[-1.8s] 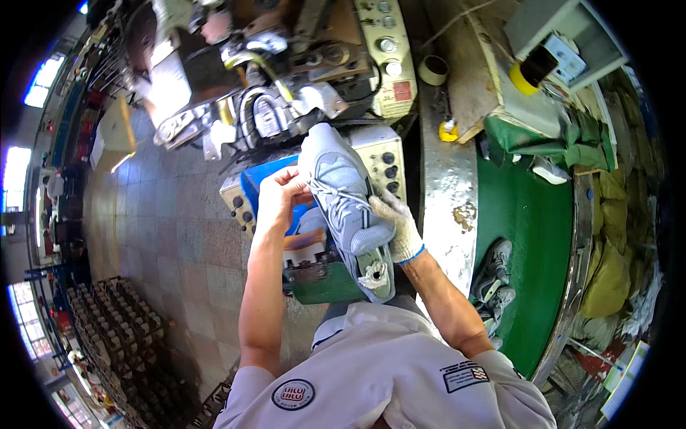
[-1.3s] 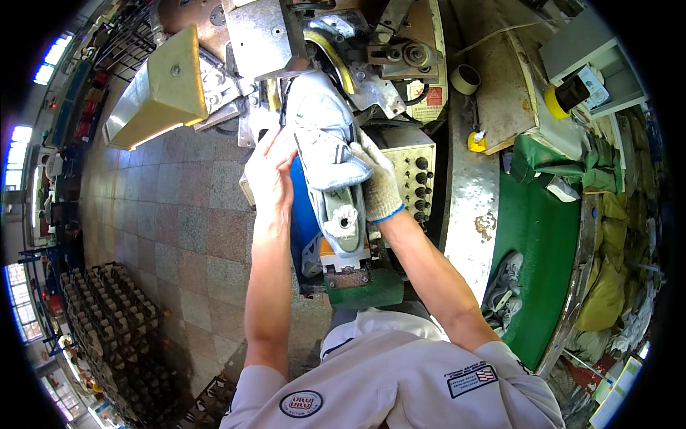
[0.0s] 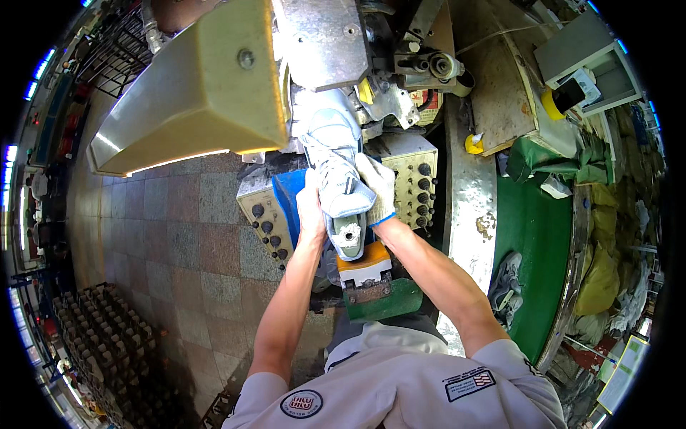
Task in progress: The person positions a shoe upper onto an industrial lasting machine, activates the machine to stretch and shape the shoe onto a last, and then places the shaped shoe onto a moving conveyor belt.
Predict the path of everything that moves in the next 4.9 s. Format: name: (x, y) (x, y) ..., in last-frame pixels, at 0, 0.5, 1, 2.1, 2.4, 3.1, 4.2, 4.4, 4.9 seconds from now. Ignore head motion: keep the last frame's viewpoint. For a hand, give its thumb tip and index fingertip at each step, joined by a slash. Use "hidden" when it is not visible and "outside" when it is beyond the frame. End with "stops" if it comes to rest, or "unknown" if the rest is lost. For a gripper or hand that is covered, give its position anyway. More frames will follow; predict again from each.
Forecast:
gray sneaker upper on a last: (351, 243) (351, 243) (340, 253) (469, 272) (491, 278) (503, 293) stops
gray sneaker upper on a last: (521, 172) (521, 172) (521, 172) (521, 172) (521, 172) (521, 172) (400, 224) (360, 200) (337, 172)
left hand: (309, 174)/(335, 173) (333, 238)/(319, 225) (336, 274)/(325, 252) (499, 248)/(492, 244) (531, 248)/(525, 252) (472, 267)/(465, 266) (364, 186)/(362, 185) (315, 177)/(308, 165) (311, 177)/(325, 172)
right hand: (358, 159)/(350, 158) (406, 176)/(399, 167) (458, 229)/(449, 215) (534, 273)/(517, 243) (545, 281)/(538, 253) (517, 190)/(516, 202) (437, 211)/(416, 195) (393, 180)/(376, 169) (363, 153)/(352, 152)

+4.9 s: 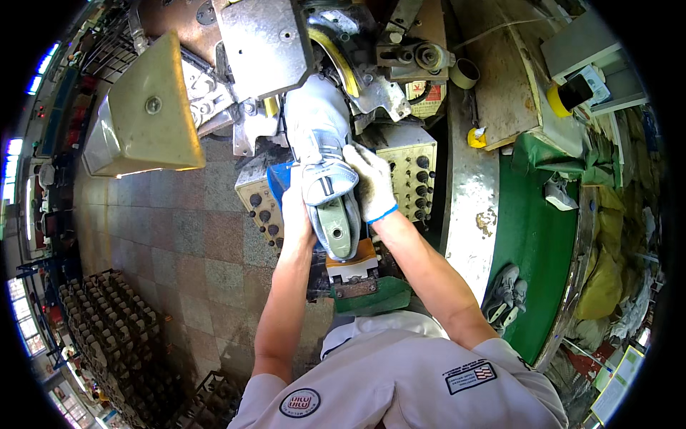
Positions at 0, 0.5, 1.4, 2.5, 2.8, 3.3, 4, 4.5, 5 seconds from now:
gray sneaker upper on a last: hidden hidden hidden (298, 271) (348, 298) (488, 290) (523, 283) (521, 290) (521, 290)
gray sneaker upper on a last: (558, 194) (558, 194) (558, 194) (558, 194) (558, 194) (558, 194) (558, 194) (561, 210) (541, 247)
left hand: (299, 171)/(314, 165) (302, 172)/(322, 172) (297, 163)/(323, 160) (297, 296)/(290, 275) (318, 305)/(327, 279) (513, 232)/(507, 235) (475, 258)/(464, 257) (441, 271)/(432, 273) (488, 216)/(480, 209)
right hand: (349, 148)/(340, 146) (351, 149)/(340, 149) (352, 143)/(340, 155) (444, 241)/(434, 223) (397, 259)/(366, 238) (516, 275)/(512, 243) (524, 263)/(525, 269) (554, 202)/(552, 224) (535, 251)/(524, 234)

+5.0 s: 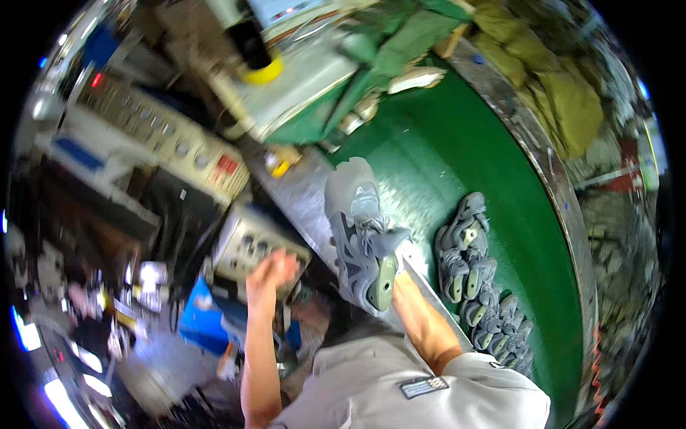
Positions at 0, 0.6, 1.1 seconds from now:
gray sneaker upper on a last: (362, 234) (205, 337) (169, 324)
left hand: (282, 260)/(286, 252) (186, 330)/(185, 325) (167, 329)/(166, 318)
right hand: (388, 223)/(360, 219) (210, 307)/(209, 307) (170, 301)/(171, 299)

